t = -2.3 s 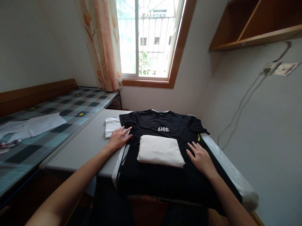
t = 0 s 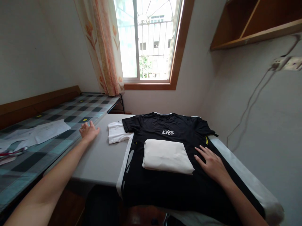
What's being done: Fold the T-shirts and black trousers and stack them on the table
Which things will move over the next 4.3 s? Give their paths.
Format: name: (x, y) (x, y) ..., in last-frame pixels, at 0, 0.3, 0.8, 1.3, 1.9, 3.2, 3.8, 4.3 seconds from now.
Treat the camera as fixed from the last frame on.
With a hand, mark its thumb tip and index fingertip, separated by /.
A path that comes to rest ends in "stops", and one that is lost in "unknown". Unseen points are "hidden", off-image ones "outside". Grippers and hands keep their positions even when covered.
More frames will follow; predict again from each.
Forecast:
black T-shirt with LIFE print: (169, 153) (169, 153) (169, 153) (169, 153) (169, 153) (156, 152) (150, 152) (151, 152)
unfolded white T-shirt: (117, 132) (117, 132) (117, 132) (117, 132) (117, 132) (216, 128) (209, 127) (211, 125)
left hand: (99, 127)/(91, 122) (90, 131)/(85, 135) unknown
right hand: (195, 155)/(195, 148) (196, 155)/(195, 148) (196, 156)/(196, 149) (196, 156)/(196, 149) (213, 147)/(217, 143) (201, 144)/(200, 145) (190, 142)/(188, 143) (188, 136)/(188, 131)

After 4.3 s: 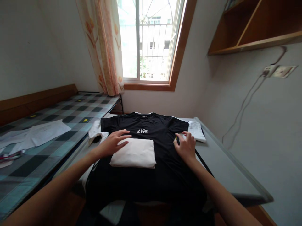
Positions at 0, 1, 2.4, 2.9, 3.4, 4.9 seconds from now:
folded white T-shirt: (134, 153) (134, 153) (134, 153) (134, 153) (134, 153) (121, 139)
black T-shirt with LIFE print: (142, 152) (142, 152) (141, 152) (130, 151) stops
unfolded white T-shirt: (196, 131) (195, 129) (194, 128) (183, 127) stops
right hand: (176, 139)/(176, 134) (187, 137)/(190, 132) (187, 138)/(186, 135) (175, 135)/(174, 134) (140, 137)/(140, 136) (133, 140)/(134, 132)

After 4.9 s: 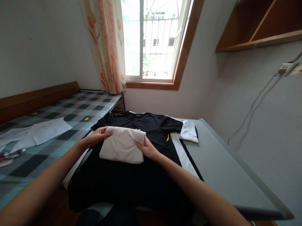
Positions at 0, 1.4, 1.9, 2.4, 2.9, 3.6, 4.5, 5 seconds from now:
folded white T-shirt: (123, 144) (211, 129) stops
black T-shirt with LIFE print: (134, 154) (134, 154) (134, 154) (134, 154) (134, 154) (132, 151) (135, 146) (137, 142)
left hand: (114, 134)/(114, 133) (173, 138)/(174, 136) (140, 131)/(139, 124) (136, 132)/(135, 126) (135, 131)/(133, 126) (115, 123)/(115, 120) (121, 114)/(121, 114) (123, 113)/(124, 110)
right hand: (135, 143)/(136, 134) (221, 129)/(227, 122) (197, 131)/(196, 128) (171, 130)/(170, 129) (172, 131)/(171, 129) (167, 124)/(169, 128) (165, 116)/(165, 116) (165, 116)/(167, 116)

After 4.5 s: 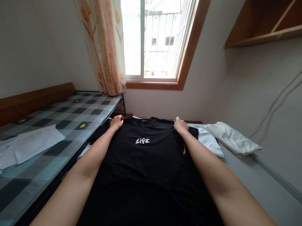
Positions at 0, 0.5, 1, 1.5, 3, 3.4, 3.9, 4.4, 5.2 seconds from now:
black T-shirt with LIFE print: (143, 164) (145, 159) (145, 158) (145, 158) (143, 159) stops
left hand: (123, 120)/(123, 120) (125, 119)/(126, 116) (133, 117)/(131, 113) (132, 116)/(131, 115) (131, 133)/(130, 127) stops
right hand: (175, 122)/(175, 121) (175, 121)/(177, 121) (170, 118)/(171, 118) (168, 116)/(168, 116) (189, 119)/(189, 119) (181, 127)/(184, 127) (170, 121)/(171, 117) (155, 128)/(157, 126) (152, 129)/(151, 130)

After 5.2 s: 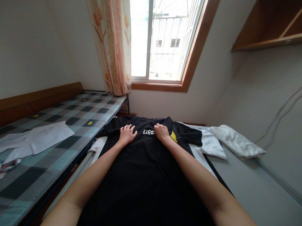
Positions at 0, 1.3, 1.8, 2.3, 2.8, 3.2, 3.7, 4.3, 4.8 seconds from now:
left hand: (136, 131)/(135, 127) (137, 131)/(136, 128) (151, 124)/(149, 125) (153, 125)/(151, 125) (154, 128)/(154, 127) (156, 127)/(155, 128) (155, 127)/(156, 128) (172, 140)/(168, 130) (171, 144)/(174, 140)
right hand: (157, 129)/(155, 129) (162, 138)/(161, 130) (174, 139)/(171, 128) (177, 138)/(177, 136) (178, 136)/(177, 135) (175, 130)/(171, 129) (163, 123)/(166, 120) (173, 141)/(172, 134) (183, 141)/(181, 137)

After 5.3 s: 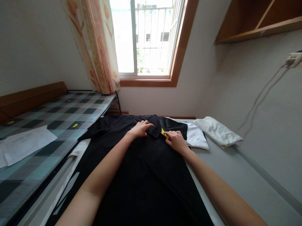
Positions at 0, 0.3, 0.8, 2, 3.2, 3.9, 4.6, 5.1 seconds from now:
left hand: (146, 134)/(154, 127) (139, 126)/(142, 128) (152, 130)/(153, 127) (152, 131)/(149, 124) (150, 127)/(150, 128) (162, 136)/(168, 125) (163, 140)/(164, 132) (165, 147)/(170, 143)
right hand: (167, 138)/(163, 134) (167, 138)/(165, 137) (176, 132)/(169, 133) (160, 142)/(157, 140) (169, 137)/(169, 138) (171, 125)/(169, 123) (166, 121)/(164, 120) (173, 116)/(172, 117)

